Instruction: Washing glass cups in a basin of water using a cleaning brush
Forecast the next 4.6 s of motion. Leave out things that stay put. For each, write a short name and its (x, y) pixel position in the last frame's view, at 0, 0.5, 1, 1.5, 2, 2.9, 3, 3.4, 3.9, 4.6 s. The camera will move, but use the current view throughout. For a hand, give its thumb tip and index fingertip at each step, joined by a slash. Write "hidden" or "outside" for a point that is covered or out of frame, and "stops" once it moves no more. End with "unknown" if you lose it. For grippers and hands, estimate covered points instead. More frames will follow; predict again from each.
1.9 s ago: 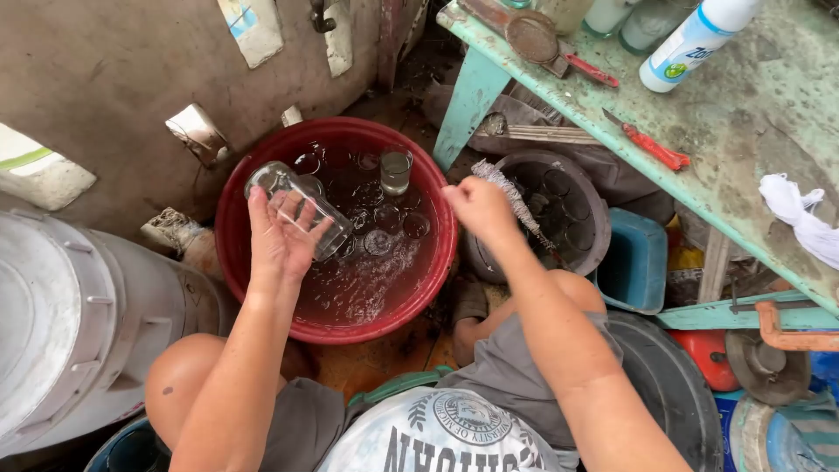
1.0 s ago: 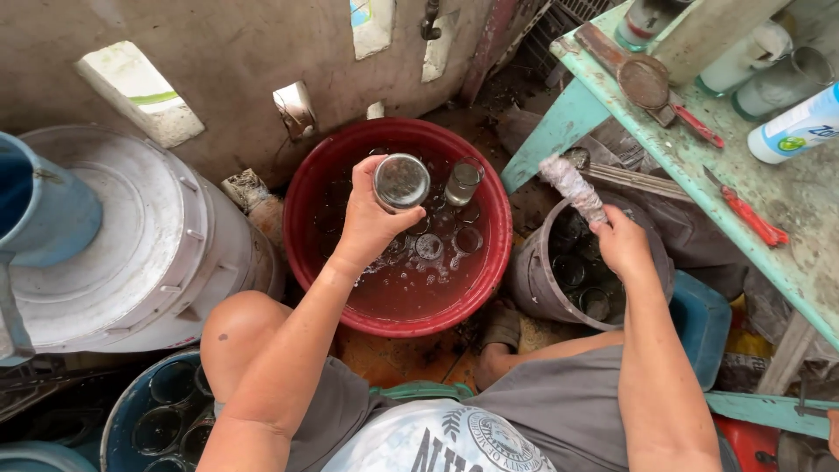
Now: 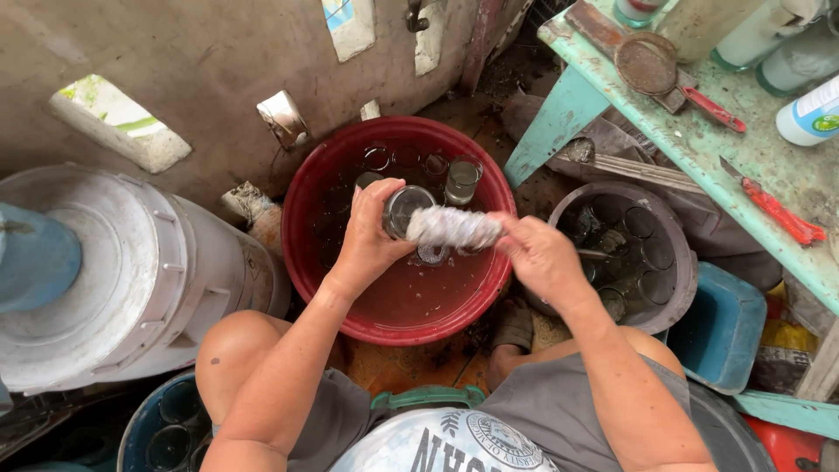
clear drinking glass: (408, 210) (408, 222) (407, 208) (404, 230) (406, 237) (387, 213) (384, 210) (402, 235) (406, 240) (384, 208)
cloth-wrapped cleaning brush: (472, 231) (454, 208) (446, 238) (456, 212) (422, 235) (434, 235) (419, 262) (433, 215) (422, 218) (424, 250)
left hand: (423, 240)/(403, 183) (425, 242)/(403, 186) (421, 246)/(399, 184) (401, 222)/(393, 180) (381, 200)/(399, 192) (343, 188)/(372, 179) (345, 184)/(374, 176) (371, 191)/(394, 185) (372, 196)/(405, 194) (358, 189)/(377, 180)
right hand: (495, 243)/(493, 217) (478, 228)/(483, 199) (470, 248)/(467, 221) (469, 224)/(464, 201) (446, 237)/(439, 216) (447, 240)/(444, 223) (441, 261)/(433, 242) (447, 225)/(443, 207) (431, 229)/(428, 212) (436, 255)/(432, 237)

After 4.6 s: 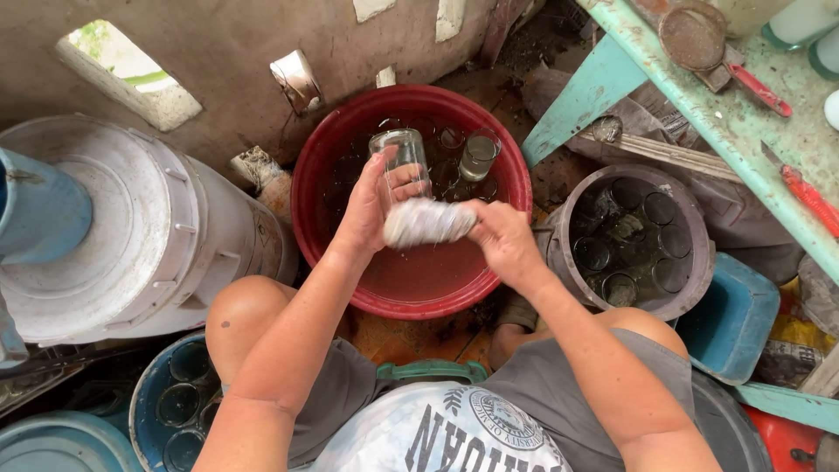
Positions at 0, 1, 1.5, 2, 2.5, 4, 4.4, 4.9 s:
clear drinking glass: (402, 177) (427, 216) (397, 176) (395, 178) (392, 174) (421, 206) (423, 211) (428, 209)
cloth-wrapped cleaning brush: (443, 222) (453, 180) (445, 221) (458, 209) (441, 228) (467, 162) (476, 162) (453, 185)
left hand: (378, 155)/(396, 148) (409, 167)/(430, 169) (376, 159)/(400, 149) (363, 154)/(385, 146) (354, 151)/(383, 143) (387, 171)/(418, 164) (402, 175)/(429, 172) (397, 167)/(430, 166)
right hand: (454, 228)/(450, 210) (466, 194)/(466, 177) (456, 227)/(453, 208) (474, 218)/(469, 199) (461, 232)/(452, 207) (480, 178)/(480, 163) (496, 179)/(492, 163) (464, 198)/(464, 185)

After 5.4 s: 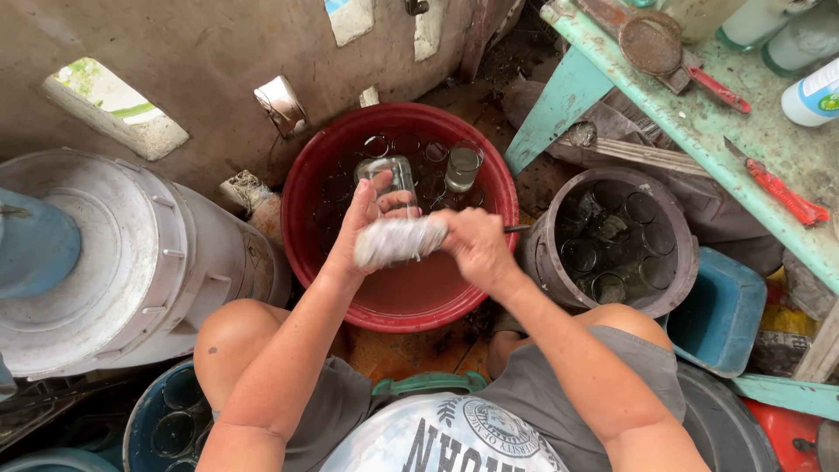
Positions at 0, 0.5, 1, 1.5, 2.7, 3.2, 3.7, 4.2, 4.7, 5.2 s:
clear drinking glass: (389, 199) (378, 192) (374, 187) (400, 211) (406, 231) (405, 230) (385, 210) (374, 189) (400, 222) (341, 177)
cloth-wrapped cleaning brush: (416, 239) (450, 213) (436, 235) (461, 183) (428, 215) (432, 212) (451, 196) (430, 242) (459, 177) (456, 198)
left hand: (362, 183)/(387, 176) (344, 172)/(362, 159) (340, 173)/(368, 158) (368, 182)/(393, 171) (379, 194)/(413, 191) (379, 188)/(400, 183) (359, 181)/(386, 169) (337, 169)/(360, 156) (370, 183)/(404, 175) (295, 161)/(319, 151)
right hand: (426, 242)/(431, 233) (471, 221)/(466, 203) (455, 239)/(448, 218) (479, 198)/(477, 182) (439, 222)/(437, 205) (443, 218)/(440, 208) (467, 209)/(465, 192) (449, 243)/(440, 224) (478, 192)/(471, 175) (482, 210)/(478, 195)

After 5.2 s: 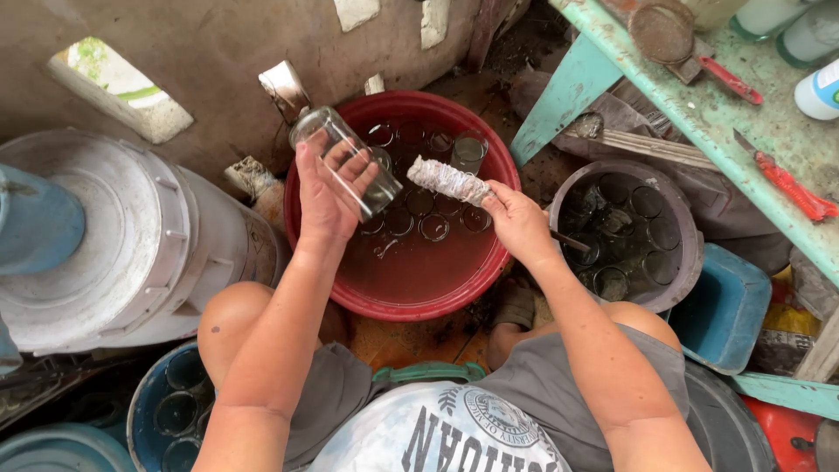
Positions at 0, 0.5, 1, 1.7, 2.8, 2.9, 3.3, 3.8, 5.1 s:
clear drinking glass: (345, 163) (429, 230) (413, 279) (370, 272) (375, 205) (364, 203) (371, 210) (402, 220) (386, 195)
cloth-wrapped cleaning brush: (461, 186) (519, 202) (503, 228) (496, 272) (506, 250) (502, 261) (470, 281) (438, 242) (406, 225)
left hand: (299, 145)/(324, 136) (441, 251)/(423, 209) (419, 296)/(414, 260) (399, 277)/(411, 260) (401, 207)/(354, 180) (383, 196)/(332, 177) (365, 190)/(327, 202) (381, 199)/(367, 211) (357, 170)/(370, 164)
right hand: (487, 199)/(484, 184) (539, 211)/(543, 198) (515, 245)/(521, 219) (520, 279)/(517, 273) (524, 265)/(528, 255) (522, 277)/(527, 267) (492, 300)/(495, 288) (463, 277)/(464, 245) (438, 263)/(423, 248)

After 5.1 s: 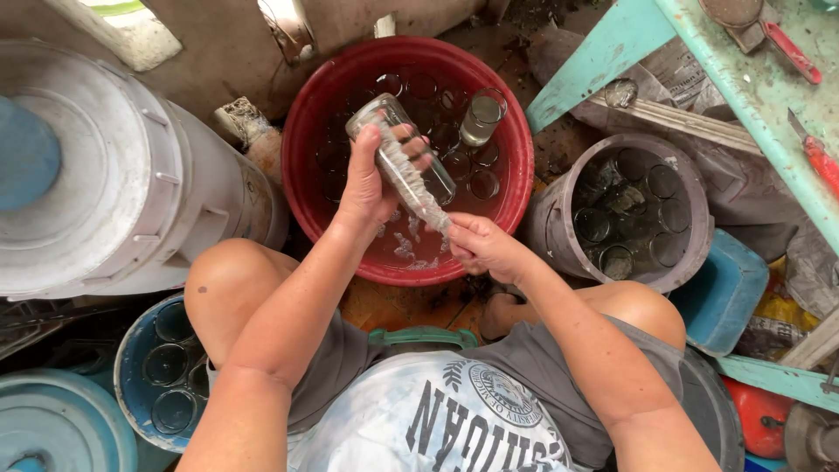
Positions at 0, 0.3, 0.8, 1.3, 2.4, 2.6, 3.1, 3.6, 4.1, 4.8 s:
clear drinking glass: (401, 153) (414, 143) (403, 148) (401, 148) (410, 152) (404, 148) (397, 139) (384, 130) (389, 145) (369, 138)
cloth-wrapped cleaning brush: (417, 187) (435, 153) (424, 162) (418, 164) (423, 165) (422, 162) (417, 161) (399, 179) (396, 179) (407, 196)
left hand: (373, 122)/(386, 116) (383, 123)/(371, 91) (357, 125)/(377, 106) (335, 119)/(383, 99) (377, 134)/(368, 97) (378, 128)/(373, 103) (349, 116)/(373, 103) (313, 109)/(358, 95) (337, 117)/(375, 109) (301, 113)/(358, 100)
right hand: (449, 231)/(433, 214) (478, 195)/(479, 168) (468, 200)/(465, 175) (461, 205)/(460, 181) (464, 208)/(458, 186) (459, 205)/(458, 179) (450, 209)/(449, 184) (432, 226)/(418, 213) (426, 225)/(413, 213) (448, 237)/(433, 233)

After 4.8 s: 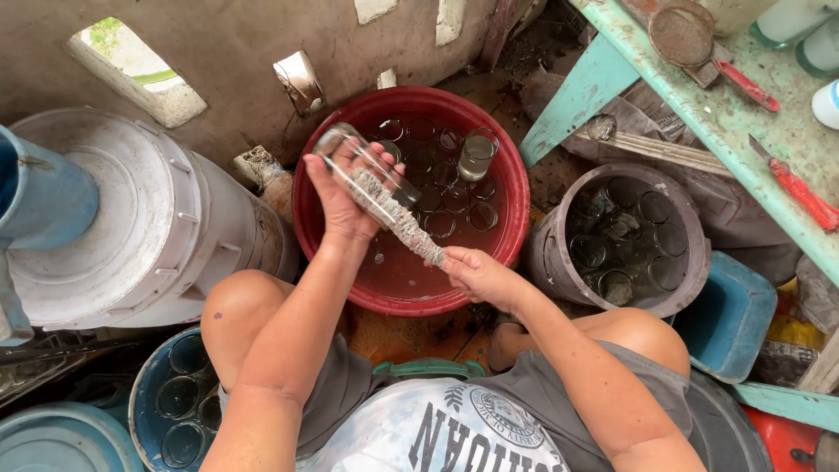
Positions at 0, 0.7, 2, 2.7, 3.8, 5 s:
clear drinking glass: (367, 174) (388, 176) (454, 215) (429, 186) (438, 198) (440, 223)
cloth-wrapped cleaning brush: (405, 226) (554, 196) (593, 193) (563, 167) (488, 200) (572, 212)
left hand: (305, 154)/(358, 141) (382, 160)/(355, 138) (474, 250)/(447, 188) (450, 220)/(418, 161) (449, 227)/(428, 171) (445, 256)/(437, 199)
right hand: (444, 263)/(431, 260) (574, 233)/(573, 228) (563, 229)/(586, 200) (573, 205)/(580, 181) (516, 229)/(515, 202) (573, 222)/(594, 188)

